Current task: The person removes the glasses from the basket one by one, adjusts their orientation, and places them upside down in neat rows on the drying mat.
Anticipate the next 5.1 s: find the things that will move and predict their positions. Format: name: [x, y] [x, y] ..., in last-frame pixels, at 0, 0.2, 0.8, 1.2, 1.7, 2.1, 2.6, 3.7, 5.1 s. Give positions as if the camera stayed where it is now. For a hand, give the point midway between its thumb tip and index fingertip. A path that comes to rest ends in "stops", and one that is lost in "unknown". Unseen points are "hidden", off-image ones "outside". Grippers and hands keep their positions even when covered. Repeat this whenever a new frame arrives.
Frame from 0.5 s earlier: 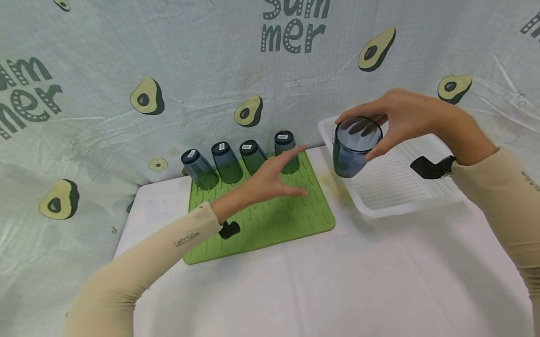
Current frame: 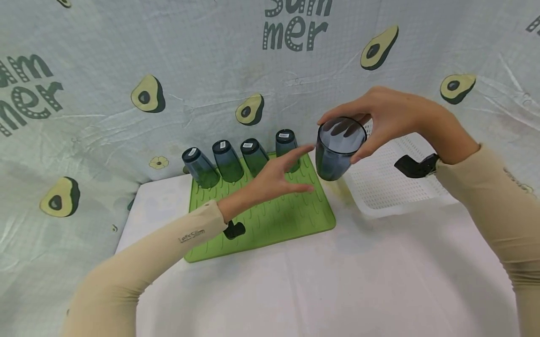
translucent dark blue drinking glass: [337, 149] [332, 150] [326, 152] [324, 152] [317, 152] [307, 139] [296, 138] [297, 156] [252, 175]
left hand: [309, 167] [312, 167] [315, 168] [310, 171] [297, 167] [278, 153] [267, 136] [285, 154] [242, 168]
right hand: [334, 145] [329, 146] [325, 147] [326, 146] [327, 142] [324, 133] [317, 136] [304, 163] [342, 195]

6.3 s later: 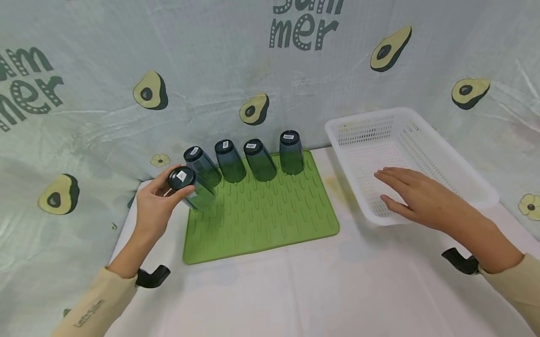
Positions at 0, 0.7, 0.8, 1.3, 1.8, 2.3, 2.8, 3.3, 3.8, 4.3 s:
left hand: [184, 176] [178, 173] [178, 173] [182, 173] [187, 172] [189, 173] [189, 172] [191, 172] stops
right hand: [376, 188] [376, 186] [376, 184] [378, 180] [376, 180] [368, 184] stops

